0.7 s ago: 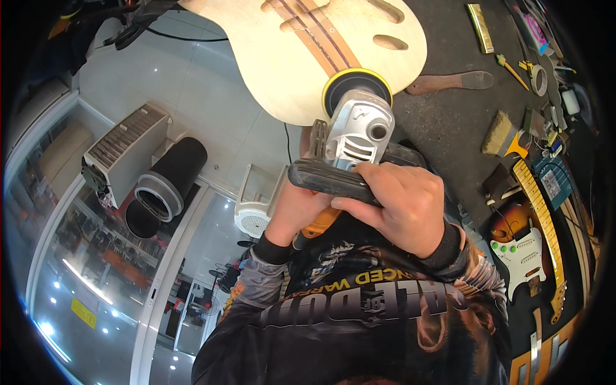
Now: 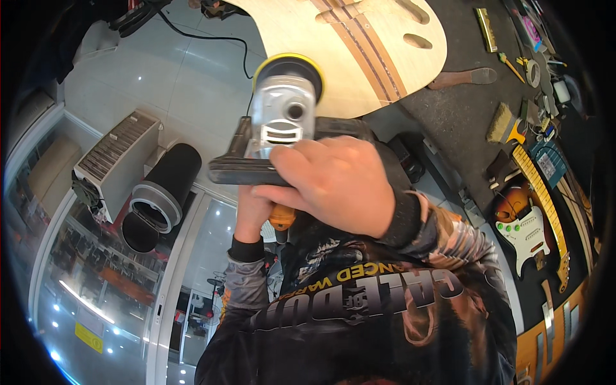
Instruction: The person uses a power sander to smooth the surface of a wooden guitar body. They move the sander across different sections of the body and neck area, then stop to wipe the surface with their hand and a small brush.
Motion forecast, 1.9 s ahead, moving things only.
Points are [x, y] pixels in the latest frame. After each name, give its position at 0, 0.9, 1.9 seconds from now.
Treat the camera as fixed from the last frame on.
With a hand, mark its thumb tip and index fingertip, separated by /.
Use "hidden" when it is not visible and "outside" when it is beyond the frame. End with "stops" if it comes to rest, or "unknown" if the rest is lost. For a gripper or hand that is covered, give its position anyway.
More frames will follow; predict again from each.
silver and orange power sander: [283, 130] [202, 219] [180, 204]
left hand: [283, 181]/[269, 155] [193, 237]/[239, 226] [169, 220]/[203, 213]
right hand: [265, 196]/[294, 171] [282, 97]/[285, 62] [281, 92]/[291, 54]

